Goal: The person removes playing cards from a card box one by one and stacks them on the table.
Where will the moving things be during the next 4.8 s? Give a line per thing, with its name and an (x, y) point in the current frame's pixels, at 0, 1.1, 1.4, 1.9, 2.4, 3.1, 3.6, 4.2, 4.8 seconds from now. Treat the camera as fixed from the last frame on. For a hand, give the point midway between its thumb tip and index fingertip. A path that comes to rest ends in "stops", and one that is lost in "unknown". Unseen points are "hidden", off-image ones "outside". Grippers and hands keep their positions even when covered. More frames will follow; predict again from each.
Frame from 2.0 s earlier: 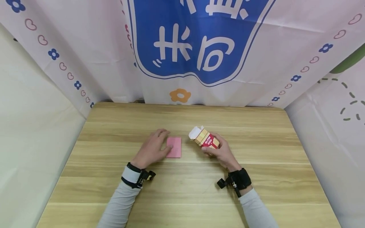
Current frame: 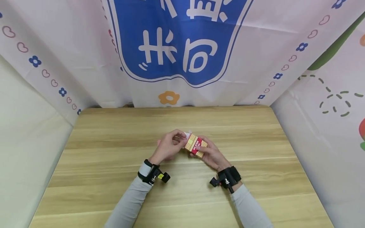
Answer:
pink-backed playing card: hidden (186, 139) (184, 139) (167, 136) (164, 146) (163, 153) stops
left hand: (181, 139) (181, 141) (176, 138) (156, 127) (158, 134) (160, 139) (162, 135) (180, 142) (179, 143)

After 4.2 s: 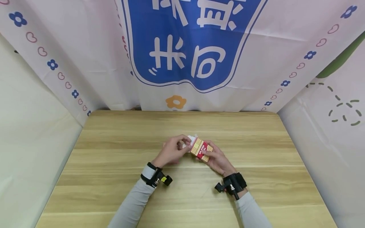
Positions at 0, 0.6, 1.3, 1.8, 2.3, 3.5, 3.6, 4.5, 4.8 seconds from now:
pink-backed playing card: hidden (192, 143) (186, 140) (170, 144) (170, 152) (165, 154) stops
left hand: (186, 145) (186, 146) (172, 135) (163, 133) (163, 141) (173, 139) (176, 139) (187, 147) (185, 145)

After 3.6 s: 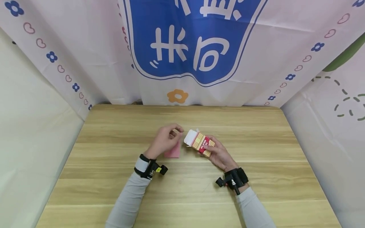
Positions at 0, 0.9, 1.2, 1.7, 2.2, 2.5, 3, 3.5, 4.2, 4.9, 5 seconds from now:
pink-backed playing card: hidden hidden (192, 137) (173, 132) (167, 137) (168, 142) (169, 146) (169, 147) (170, 152) stops
left hand: (178, 134) (189, 142) (186, 140) (166, 127) (163, 129) (164, 133) (165, 136) (165, 138) (165, 134) (186, 140) (187, 141)

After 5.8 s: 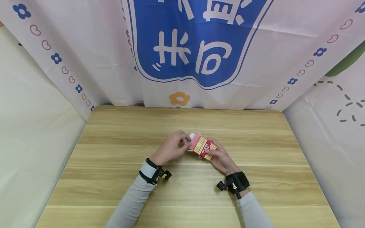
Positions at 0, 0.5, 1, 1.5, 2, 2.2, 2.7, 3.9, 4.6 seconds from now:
pink-backed playing card: (194, 142) (184, 139) (162, 144) (167, 146) (167, 150) stops
left hand: (186, 144) (174, 135) (166, 131) (166, 136) (166, 139) (166, 139) (166, 140) (190, 144) (186, 143)

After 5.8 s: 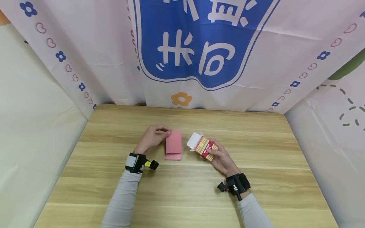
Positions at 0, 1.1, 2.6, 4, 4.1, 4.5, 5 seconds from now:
pink-backed playing card: (174, 142) (174, 148) (174, 152) (174, 152) (174, 152) hidden hidden
left hand: (166, 132) (168, 139) (192, 142) (170, 132) (170, 134) (170, 137) (170, 139)

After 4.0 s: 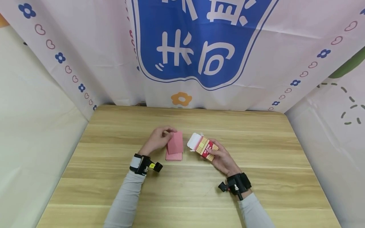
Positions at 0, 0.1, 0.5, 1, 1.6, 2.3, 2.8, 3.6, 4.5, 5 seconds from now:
pink-backed playing card: (175, 142) (175, 145) (175, 149) (174, 149) (174, 151) (174, 151) (174, 151) (174, 151) hidden hidden
pink-backed playing card: hidden hidden hidden hidden hidden hidden (198, 142) (182, 132) (174, 148) (174, 150)
left hand: (170, 133) (170, 134) (171, 137) (170, 139) (171, 138) (191, 142) (191, 144) (168, 127) (167, 136) (168, 138)

